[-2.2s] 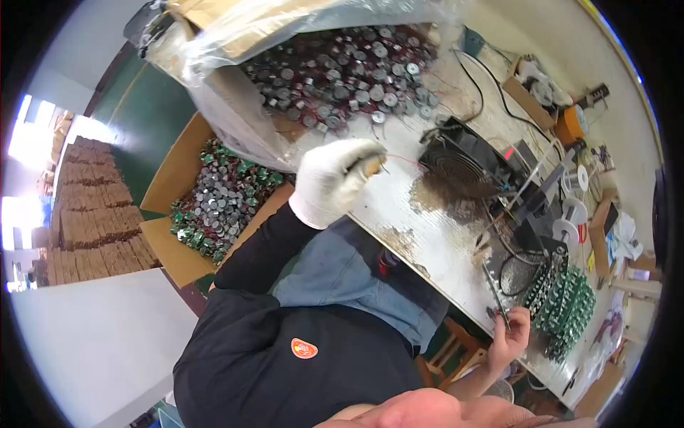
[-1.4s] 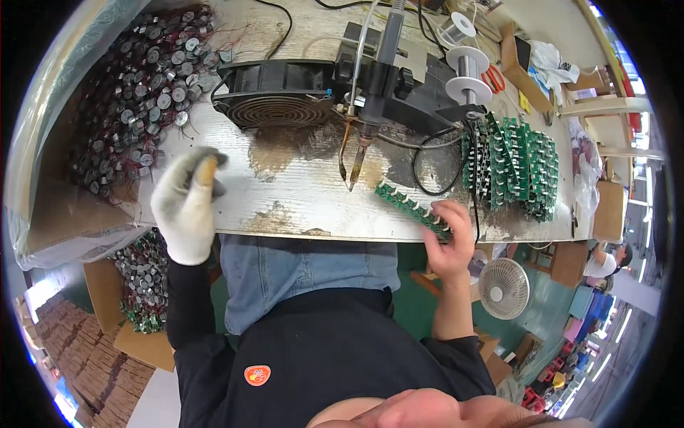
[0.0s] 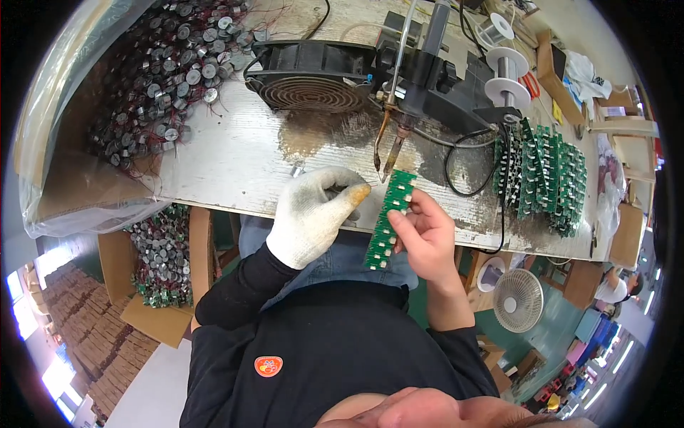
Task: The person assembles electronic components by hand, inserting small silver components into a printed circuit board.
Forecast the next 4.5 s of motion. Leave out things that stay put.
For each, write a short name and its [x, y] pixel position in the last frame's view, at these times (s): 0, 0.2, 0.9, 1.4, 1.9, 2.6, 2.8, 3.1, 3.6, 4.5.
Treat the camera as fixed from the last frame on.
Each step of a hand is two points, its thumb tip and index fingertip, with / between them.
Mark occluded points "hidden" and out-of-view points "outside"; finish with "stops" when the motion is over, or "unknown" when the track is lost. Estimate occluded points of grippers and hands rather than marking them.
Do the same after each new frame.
green circuit board strip: [390, 219] [383, 223] [384, 220] [379, 223] [381, 223] [394, 217] [402, 204] stops
silver round component with wires: [297, 171] [302, 171] [306, 170] [308, 168] [308, 170] [313, 174] stops
silver round component with wires: hidden hidden hidden hidden hidden [211, 96] [211, 96] [216, 115] [226, 148] hidden
left hand: [364, 190]/[362, 189] [370, 188]/[369, 191] [367, 182]/[366, 185] [363, 189]/[362, 192] [368, 193]/[367, 194] [344, 179]/[338, 165] [244, 132]/[230, 116] [236, 93]/[213, 92] [234, 157]/[218, 146] [255, 185]/[241, 170]
right hand: [393, 216]/[394, 194] [385, 219]/[385, 199] [384, 217]/[386, 198] [380, 221]/[382, 205] [382, 222]/[383, 203] [397, 212]/[399, 188] [402, 204]/[407, 174] stops

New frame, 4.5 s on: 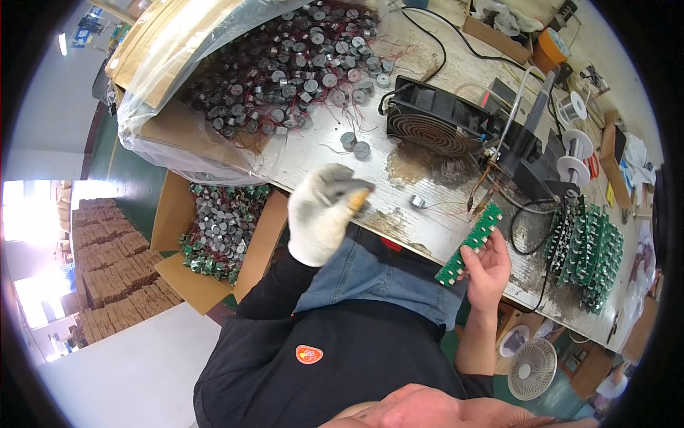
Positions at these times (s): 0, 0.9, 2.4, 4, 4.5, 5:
green circuit board strip: [470, 244] [462, 244] [454, 249] [455, 251] [474, 237] [469, 232]
left hand: [363, 192]/[349, 176] [443, 229]/[438, 226] [442, 221]/[437, 224] [446, 224]/[441, 227] [414, 199]/[410, 177] [348, 160]/[332, 157]
right hand: [466, 248]/[482, 220] [454, 254]/[470, 220] [445, 258]/[462, 223] [445, 260]/[460, 227] [470, 241]/[484, 216] [460, 242]/[480, 211]

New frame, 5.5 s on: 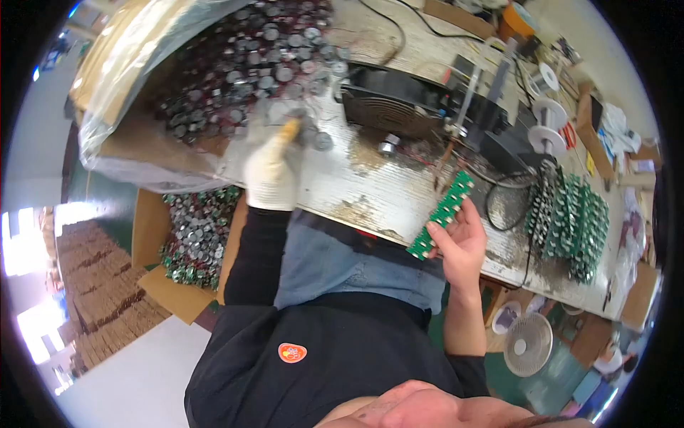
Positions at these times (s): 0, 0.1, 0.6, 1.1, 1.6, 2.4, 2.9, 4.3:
silver round component with wires: [308, 133] [308, 133] [300, 152] [313, 152] [335, 162] [369, 178] [376, 178] [375, 175]
left hand: [288, 125]/[276, 96] [264, 120]/[259, 96] [334, 179]/[350, 167] [276, 197]/[215, 180] [350, 164]/[347, 157] [406, 202]/[407, 203] [416, 197]/[419, 203] [419, 204]/[417, 204]
right hand: [432, 226]/[450, 192] [429, 227]/[445, 191] [426, 227]/[445, 190] [429, 225]/[446, 189] [430, 227]/[447, 191] [422, 239]/[450, 192] [423, 240]/[450, 193] [419, 245]/[447, 197]

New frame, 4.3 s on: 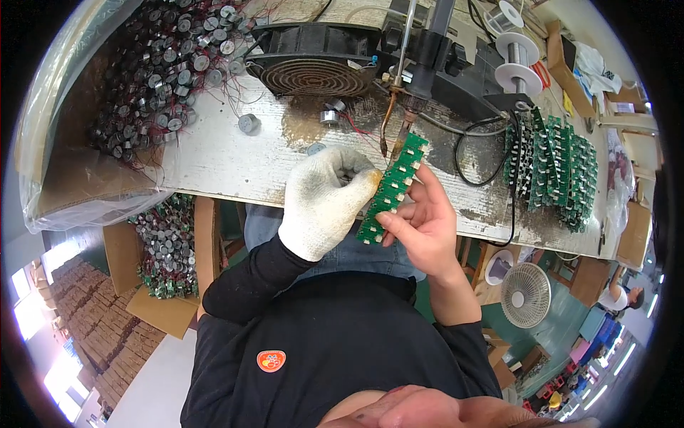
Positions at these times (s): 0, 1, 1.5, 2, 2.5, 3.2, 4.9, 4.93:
green circuit board strip: [394, 188] [406, 179] [409, 170] [411, 170] [406, 169] [401, 170] hidden hidden
silver round component with wires: [249, 124] [249, 124] [243, 130] [251, 145] [294, 155] hidden hidden hidden
silver round component with wires: [316, 150] [324, 138] [328, 133] stops
left hand: [374, 173]/[373, 173] [354, 181]/[342, 151] [258, 126]/[246, 132] [230, 125]/[241, 116] [347, 176]/[348, 173] [370, 178]/[366, 184] [376, 166]/[379, 175] [376, 167]/[379, 175]
right hand: [384, 219]/[409, 158] [396, 204]/[423, 150] [404, 190]/[427, 146] [405, 191]/[428, 146] [389, 205]/[427, 145] [388, 211]/[421, 145] unknown

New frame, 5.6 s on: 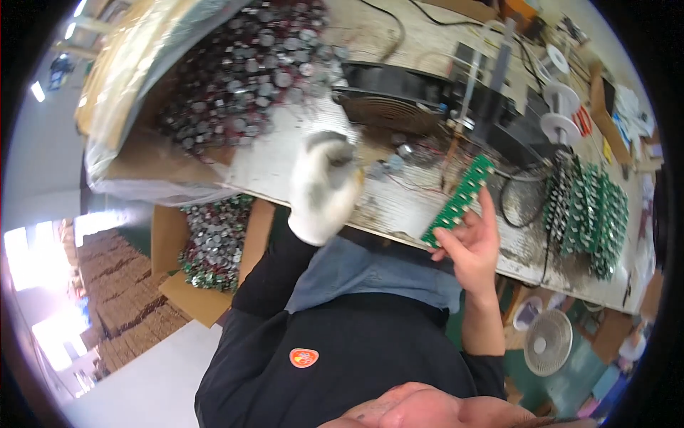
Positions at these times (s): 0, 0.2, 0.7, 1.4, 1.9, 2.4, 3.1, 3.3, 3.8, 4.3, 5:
silver round component with wires: hidden hidden hidden [338, 152] [319, 154] [302, 156] [298, 163] hidden hidden hidden hidden
left hand: [351, 167]/[345, 149] [294, 122]/[290, 108] [313, 117]/[313, 108] [336, 171]/[318, 142] [323, 165]/[315, 162] [301, 166]/[284, 142] [291, 151]/[286, 147] [277, 139]/[280, 133] [382, 189]/[385, 185] [425, 211]/[421, 207] [423, 202]/[419, 206]

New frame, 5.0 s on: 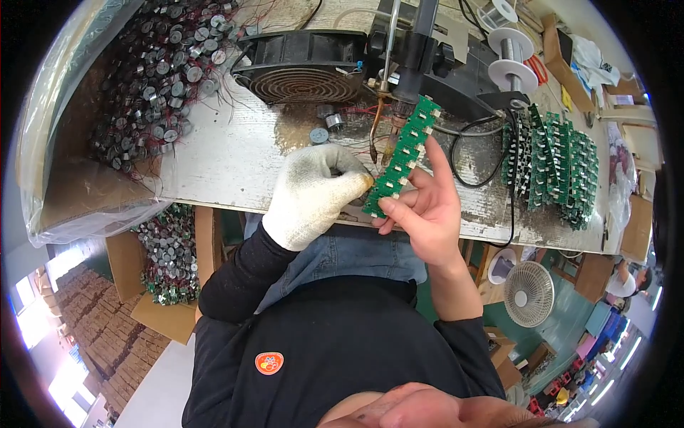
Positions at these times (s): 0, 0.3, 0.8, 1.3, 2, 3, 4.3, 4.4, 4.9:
left hand: [362, 178]/[360, 183] [361, 179]/[359, 182] [363, 180]/[360, 183] [366, 184]/[359, 186] [366, 187]/[362, 190] [227, 113]/[224, 92] [258, 158]/[250, 151] [262, 168]/[254, 162] [270, 174]/[264, 151]
right hand: [389, 203]/[423, 135] [390, 203]/[425, 134] [386, 205]/[422, 139] [387, 207]/[421, 139] [387, 208]/[419, 142] [393, 188]/[423, 133] stops

